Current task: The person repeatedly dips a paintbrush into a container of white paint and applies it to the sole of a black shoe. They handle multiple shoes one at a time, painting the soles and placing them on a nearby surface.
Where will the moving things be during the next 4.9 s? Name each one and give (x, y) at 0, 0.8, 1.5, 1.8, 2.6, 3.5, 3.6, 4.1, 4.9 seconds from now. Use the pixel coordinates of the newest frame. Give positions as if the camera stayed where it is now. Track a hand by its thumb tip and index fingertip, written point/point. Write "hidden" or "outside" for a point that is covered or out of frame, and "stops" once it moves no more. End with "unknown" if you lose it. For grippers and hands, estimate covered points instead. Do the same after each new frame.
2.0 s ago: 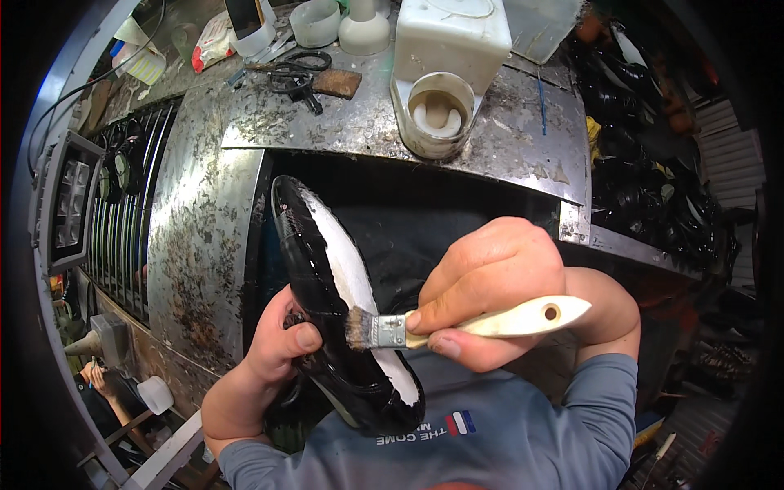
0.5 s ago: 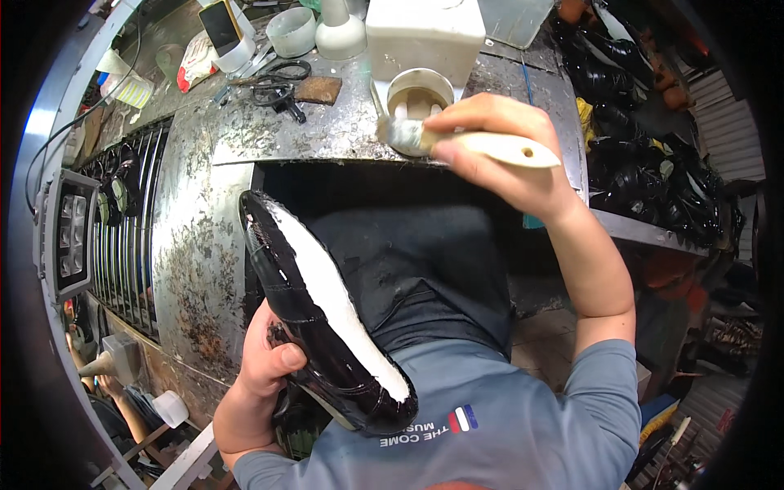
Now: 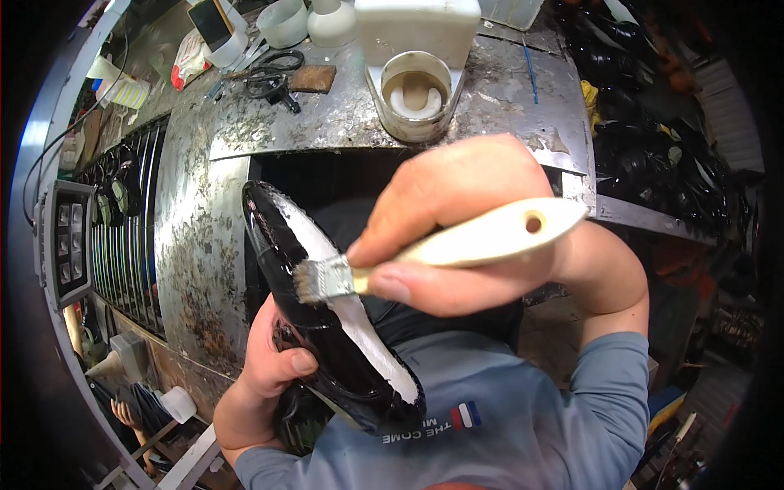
wooden-handled paintbrush: (429, 254) (498, 367) (452, 319) (392, 279) (458, 189) (495, 161) (489, 159) (644, 134) (639, 126)
black shoe with white sole: (331, 309) (335, 308) (314, 351) (309, 365) (285, 293) (134, 170) (135, 169) hidden hidden
left hand: (312, 360)/(329, 278) (262, 288)/(313, 257) (319, 267)/(379, 242) (327, 267)/(390, 247) (242, 317)/(280, 254) (137, 184)/(116, 187) (138, 183)/(119, 187) (142, 201)/(123, 199) (332, 244)/(325, 226)
right hand: (382, 280)/(369, 251) (449, 381)/(435, 373) (409, 359)/(400, 356) (389, 352)/(378, 342) (471, 214)/(430, 183) (506, 178)/(484, 155) (492, 174)/(473, 150) (635, 121)/(629, 111) (625, 161)/(633, 130)

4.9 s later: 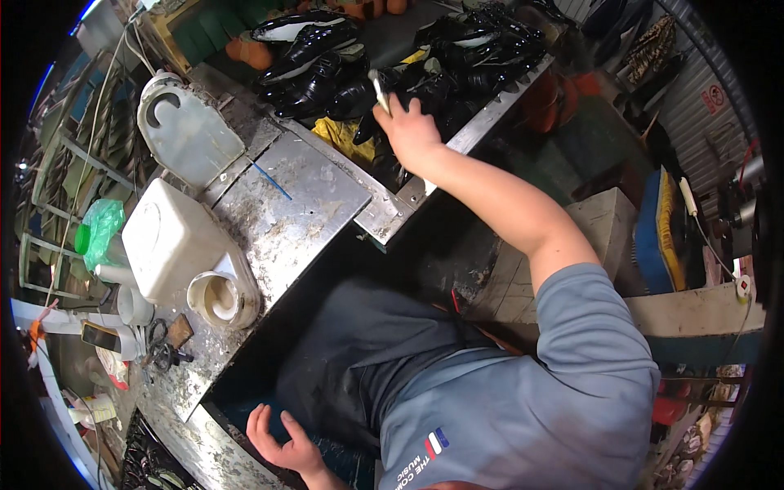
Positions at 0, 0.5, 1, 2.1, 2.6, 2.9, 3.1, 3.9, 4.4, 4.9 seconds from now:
wooden-handled paintbrush: (381, 94) (473, 80) (508, 130) (234, 337) (229, 279) (220, 279) (223, 284) (277, 400) (298, 423) (325, 453)
black shoe with white sole: (429, 98) (445, 96) (465, 96) (344, 390) (337, 442) (325, 453) (320, 472) (308, 479) (300, 478) (288, 463)
left hand: (280, 417)/(266, 411) (307, 408)/(296, 402) (314, 403)/(306, 394) (387, 446)/(357, 374) (375, 478)/(329, 419) (374, 484)/(310, 430) (334, 468)/(286, 439) outside outside (268, 462)/(251, 461)
right hand: (401, 131)/(381, 104) (455, 95)/(472, 66) (480, 127)/(508, 124) (254, 377)/(222, 325) (224, 290)/(220, 278) (209, 300)/(205, 288) (217, 300)/(210, 287) (277, 416)/(261, 408) (300, 442)/(286, 435) (336, 468)/(311, 464)

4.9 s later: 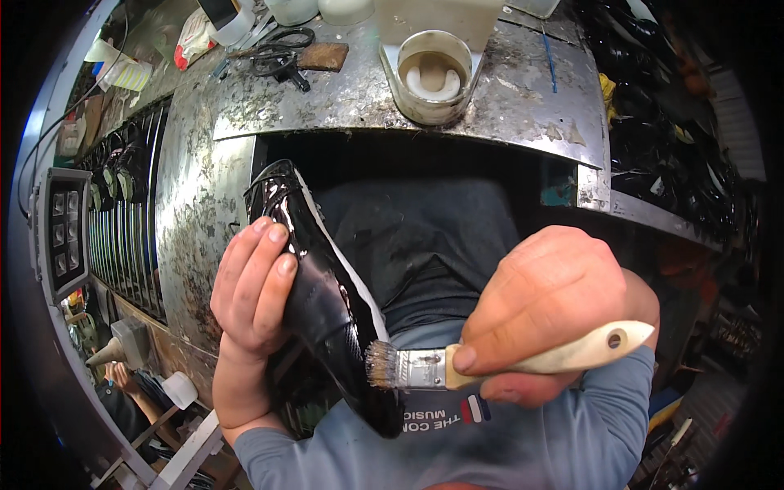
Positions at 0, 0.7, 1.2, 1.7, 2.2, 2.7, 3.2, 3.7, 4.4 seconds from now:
wooden-handled paintbrush: (502, 359) (517, 372) (517, 318) (477, 299) (468, 328) (481, 74) (513, 82) (453, 240) (492, 350)
black shoe with white sole: (325, 294) (341, 290) (346, 280) (344, 279) (342, 285) (340, 291) (329, 288) (338, 293) (331, 284)
left hand: (296, 269)/(288, 256) (348, 284)/(315, 231) (388, 369)/(365, 280) (347, 357)/(349, 257) (298, 313)/(345, 257) (288, 313)/(329, 258) (273, 313)/(316, 256) (292, 321)/(339, 262) (269, 280)/(322, 247)
right hand: (477, 382)/(465, 359) (493, 395)/(482, 376) (476, 330)/(449, 315) (449, 306)/(424, 289) (441, 340)/(432, 331) (469, 72)/(472, 63) (478, 76)/(481, 60) (411, 255)/(398, 217) (438, 363)/(432, 350)

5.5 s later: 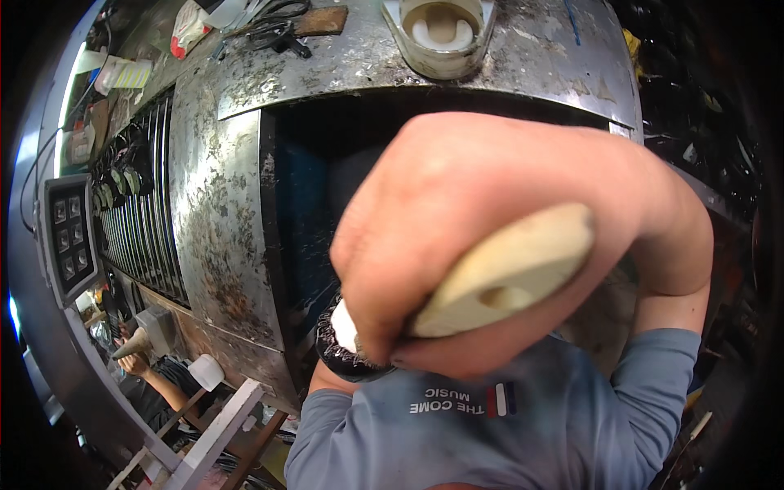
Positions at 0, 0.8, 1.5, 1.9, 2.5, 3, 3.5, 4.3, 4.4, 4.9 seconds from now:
wooden-handled paintbrush: (472, 298) (482, 139) (518, 105) (531, 91) hidden hidden outside (526, 20) (495, 20) (528, 16)
black shoe with white sole: (345, 337) (325, 267) (147, 176) (154, 151) hidden hidden hidden hidden hidden hidden
black shoe with white sole: hidden hidden hidden hidden hidden hidden (607, 1) (374, 277) (371, 280) (332, 303)
left hand: (387, 202)/(465, 175) (268, 283)/(329, 213) (143, 175)/(138, 180) (157, 151)/(139, 162) (166, 216)/(151, 215) (263, 255)/(243, 243) (416, 209)/(391, 150) (377, 352)/(403, 260) (375, 351)/(396, 250) (342, 289)/(359, 236)
right hand: (431, 362)/(415, 350) (527, 201)/(462, 140) (531, 124)/(510, 100) (516, 112)/(501, 81) unknown

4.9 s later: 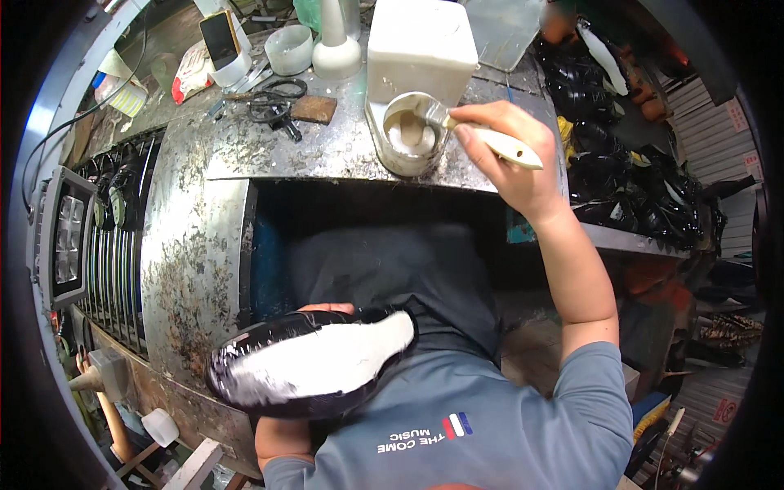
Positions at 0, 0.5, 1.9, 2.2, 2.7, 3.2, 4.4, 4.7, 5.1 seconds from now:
wooden-handled paintbrush: (478, 132) (460, 235) (492, 362) (495, 355) (484, 312) (468, 314) (474, 121) (468, 137) (443, 284)
black shoe with white sole: (312, 361) (338, 355) (321, 318) (332, 327) (336, 318) (335, 313) (332, 326) (328, 325) (336, 321)
left hand: (323, 349)/(334, 306) (316, 361)/(328, 361) (299, 298)/(277, 265) (328, 313)/(295, 269) (382, 384)/(350, 313) (361, 388)/(346, 317) (310, 360)/(322, 299) (307, 351)/(321, 295) (318, 351)/(330, 292)
right hand: (457, 131)/(459, 117) (449, 255)/(443, 224) (478, 382)/(464, 360) (484, 377)/(471, 357) (461, 327)/(439, 310) (445, 322)/(423, 310) (447, 121)/(452, 112) (449, 138)/(450, 123) (408, 305)/(400, 279)

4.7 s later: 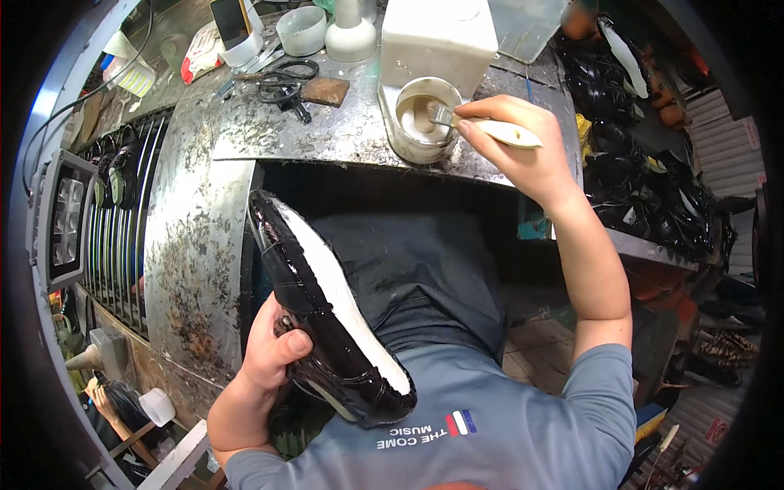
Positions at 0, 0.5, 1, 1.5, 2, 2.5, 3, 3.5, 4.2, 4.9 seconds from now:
wooden-handled paintbrush: (484, 126) (447, 278) (466, 338) (487, 358) (468, 330) (395, 291) (436, 222) (486, 173) (501, 160) (612, 117)
black shoe with white sole: (328, 311) (336, 308) (320, 299) (339, 321) (328, 359) (317, 378) (322, 323) (136, 225) (127, 167) hidden
left hand: (304, 337)/(323, 280) (314, 339)/(333, 278) (280, 312)/(315, 276) (277, 283)/(333, 260) (336, 267)/(412, 258) (388, 259)/(460, 258) (284, 305)/(367, 272) (134, 240)/(117, 226) (134, 173)/(117, 182) (178, 259)/(163, 249)
right hand: (464, 126)/(466, 110) (409, 297)/(402, 270) (428, 356)/(423, 343) (446, 371)/(435, 362) (433, 369)/(415, 353) (395, 341)/(396, 331) (438, 252)/(417, 229) (507, 184)/(482, 161) (499, 169)/(488, 146) (593, 133)/(609, 111)

